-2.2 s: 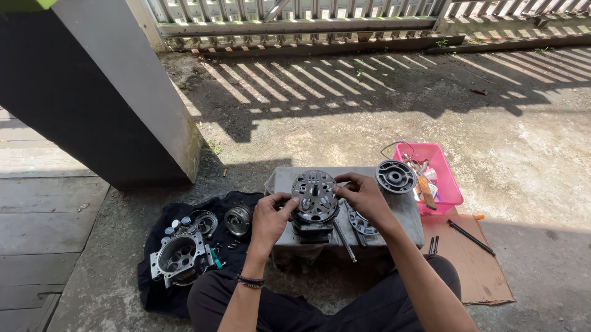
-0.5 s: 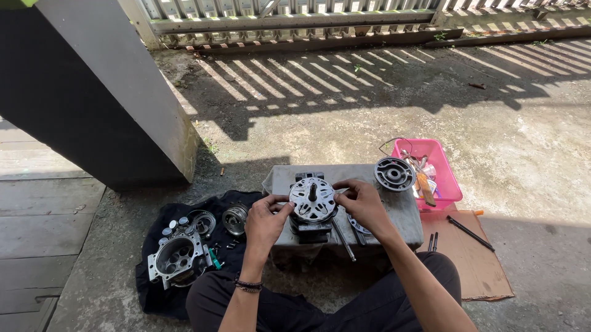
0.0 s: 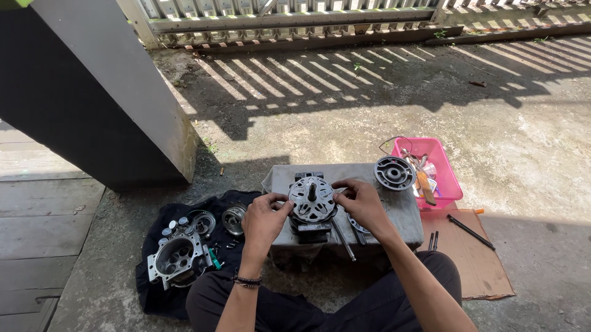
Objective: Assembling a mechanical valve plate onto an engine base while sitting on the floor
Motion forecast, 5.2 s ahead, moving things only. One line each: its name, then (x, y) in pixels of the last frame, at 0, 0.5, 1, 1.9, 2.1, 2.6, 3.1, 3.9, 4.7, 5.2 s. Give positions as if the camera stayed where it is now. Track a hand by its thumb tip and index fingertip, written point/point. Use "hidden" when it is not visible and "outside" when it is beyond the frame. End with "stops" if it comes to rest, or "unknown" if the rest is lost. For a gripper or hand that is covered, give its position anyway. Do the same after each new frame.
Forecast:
thin metal reed valve plate with petal cutouts: (312, 199) (312, 198) (312, 198) (313, 200) (313, 201) (312, 201) (312, 193) (314, 182) (312, 189) (312, 192)
left hand: (288, 204)/(288, 202) (288, 203)/(288, 200) (289, 204)/(288, 202) (288, 206)/(289, 203) (288, 207)/(289, 203) (284, 206)/(289, 201) (286, 197)/(288, 194) (285, 187)/(294, 183) (286, 192)/(290, 186) (285, 195)/(288, 185)
right hand: (336, 194)/(334, 185) (336, 194)/(334, 185) (337, 194)/(334, 185) (337, 198)/(335, 190) (338, 198)/(335, 190) (338, 198)/(335, 189) (338, 190)/(332, 180) (323, 200)/(315, 201) (332, 183)/(330, 176) (331, 184)/(330, 177)

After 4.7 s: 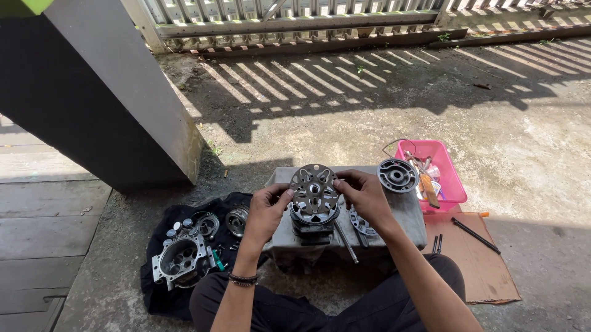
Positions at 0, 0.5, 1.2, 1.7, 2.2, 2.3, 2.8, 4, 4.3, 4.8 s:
thin metal reed valve plate with petal cutouts: (315, 189) (315, 192) (313, 196) (313, 199) stops
left hand: (290, 192)/(294, 186) (289, 195)/(292, 185) (289, 199)/(291, 188) (288, 201)/(289, 193) (288, 203)/(288, 198) (287, 202)/(289, 197) (289, 202)/(288, 195) stops
right hand: (335, 183)/(333, 176) (334, 184)/(333, 177) (333, 197)/(335, 199) (333, 202)/(335, 207) stops

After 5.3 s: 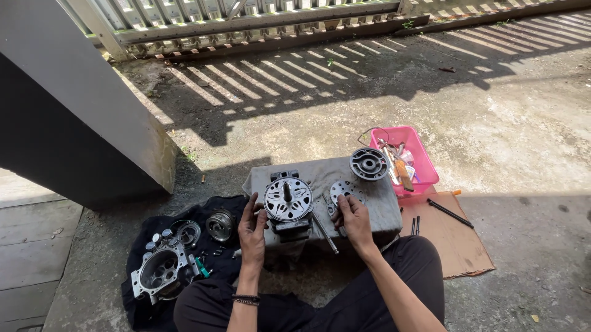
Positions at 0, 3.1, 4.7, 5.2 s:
right hand: (340, 196)/(336, 210) (339, 200)/(360, 189) (338, 202)/(358, 188) (331, 203)/(356, 198)

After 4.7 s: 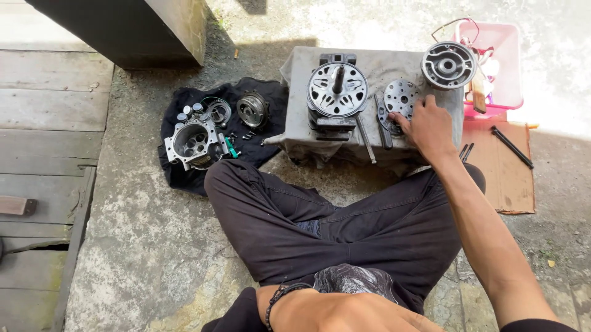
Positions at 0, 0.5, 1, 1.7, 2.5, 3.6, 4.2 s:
thick round steel valve plate with drilled holes: (402, 99) (402, 99) (402, 99) (403, 97) (405, 101) (362, 69) (344, 71)
right hand: (392, 113)/(421, 101) (384, 113)/(416, 111) (393, 116)/(426, 115) (393, 118)/(418, 87) (395, 117)/(413, 105) (390, 73)/(382, 63) (367, 73)/(371, 48)

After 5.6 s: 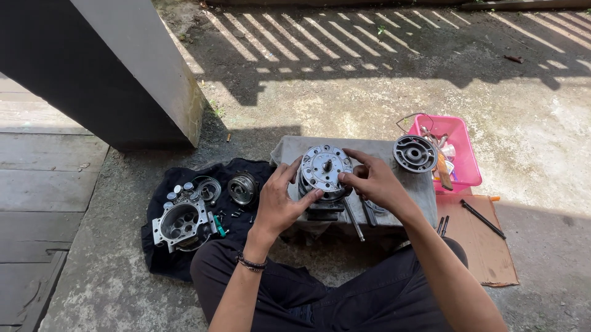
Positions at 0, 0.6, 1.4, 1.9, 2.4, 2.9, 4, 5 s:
thick round steel valve plate with drilled holes: (326, 170) (326, 175) (325, 178) (325, 178) stops
left hand: (324, 193)/(305, 158) (321, 200)/(306, 167) (320, 201)/(304, 169) (319, 200)/(302, 170) (317, 201)/(300, 170) (318, 203)/(300, 171) (327, 204)/(307, 165) (327, 206)/(308, 165)
right hand: (342, 177)/(345, 154) (338, 191)/(347, 159) (338, 193)/(348, 160) (337, 193)/(347, 161) (335, 194)/(346, 161) (334, 193)/(346, 163) (339, 199)/(346, 168) (336, 192)/(342, 166)

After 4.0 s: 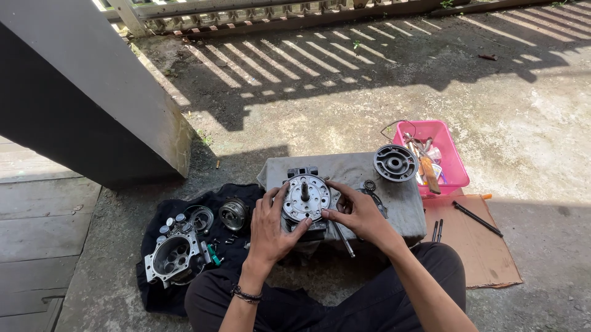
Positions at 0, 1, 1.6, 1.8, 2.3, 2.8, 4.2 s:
right hand: (323, 214)/(328, 184) (318, 208)/(324, 181) (317, 204)/(323, 179) (318, 201)/(323, 181) (321, 194)/(323, 179) (332, 198)/(331, 183) (387, 213)/(388, 203)

